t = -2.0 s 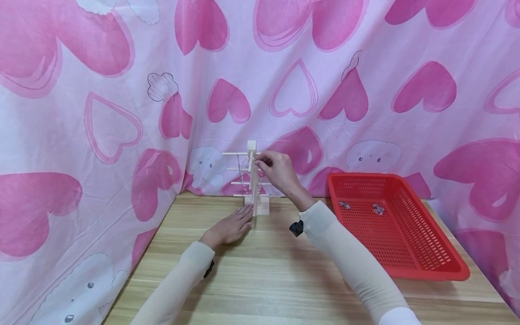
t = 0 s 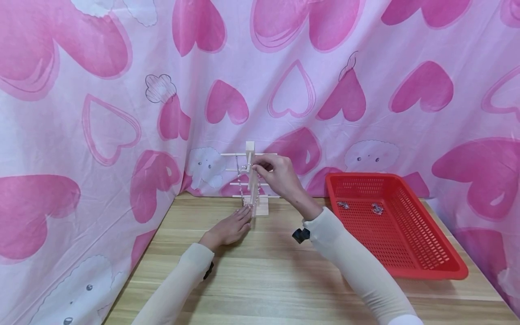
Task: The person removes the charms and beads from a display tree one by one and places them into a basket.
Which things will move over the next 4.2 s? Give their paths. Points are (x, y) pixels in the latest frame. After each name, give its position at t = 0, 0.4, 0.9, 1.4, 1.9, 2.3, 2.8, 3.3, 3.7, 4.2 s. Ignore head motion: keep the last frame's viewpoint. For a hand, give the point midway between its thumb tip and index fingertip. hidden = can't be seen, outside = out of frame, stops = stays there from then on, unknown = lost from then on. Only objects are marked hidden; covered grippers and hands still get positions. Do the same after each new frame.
white bead necklace: (247, 184) (249, 182) (254, 182) (257, 182) (260, 181) (273, 179) (300, 174) (323, 169) (340, 167) (358, 166)
right hand: (252, 165) (258, 163) (266, 161) (264, 161) (269, 160) (284, 158) (309, 153) (335, 146) (354, 142) (373, 139)

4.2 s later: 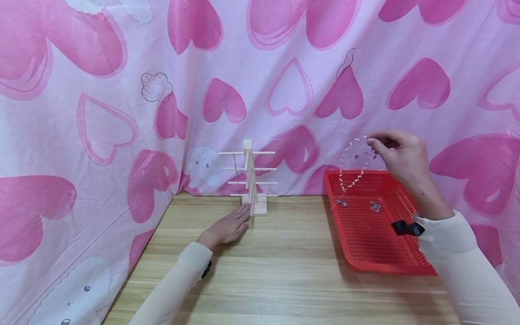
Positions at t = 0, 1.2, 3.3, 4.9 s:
white bead necklace: (356, 163) (369, 178) (370, 201) (370, 211)
right hand: (371, 137) (385, 157) (388, 186) unknown

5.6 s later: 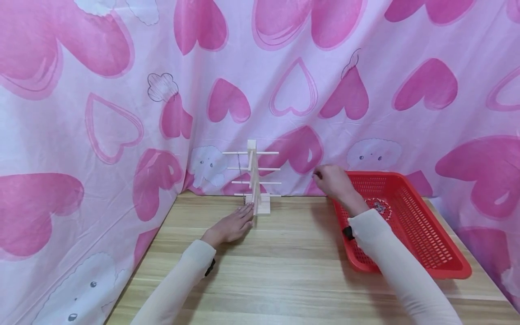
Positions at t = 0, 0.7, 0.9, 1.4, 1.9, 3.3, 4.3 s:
thin chain necklace with pendant: (242, 178) (242, 178) (242, 178) (242, 178) (242, 178) (241, 180) (228, 179)
left hand: (253, 217) (253, 217) (253, 217) (253, 217) (253, 216) (239, 159) (225, 154)
right hand: (315, 177) (270, 198) (265, 203) (262, 215) unknown

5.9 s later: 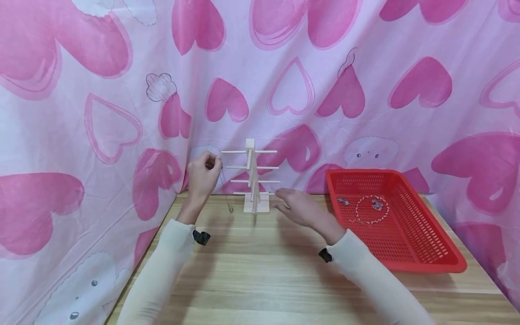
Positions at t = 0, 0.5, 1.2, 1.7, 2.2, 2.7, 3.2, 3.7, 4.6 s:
thin chain necklace with pendant: (226, 185) (237, 188) (278, 184) (304, 179) (328, 174) (357, 169) (384, 181) (388, 198) (383, 222)
left hand: (218, 160) (234, 161) (280, 153) (312, 143) (342, 137) (372, 132) (404, 144) (413, 168) (406, 198)
right hand: (274, 201) (312, 194) (373, 204) (412, 214) (417, 221) stops

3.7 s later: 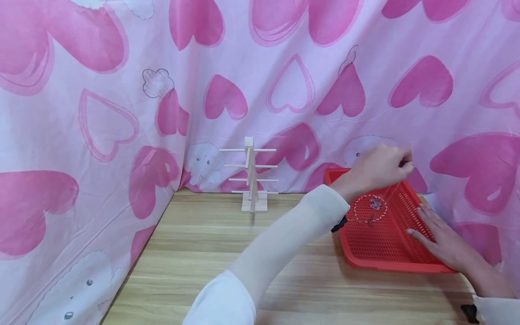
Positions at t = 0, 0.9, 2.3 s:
thin chain necklace with pendant: (388, 198) (381, 221) (372, 236)
left hand: (414, 168) (405, 198) (390, 231)

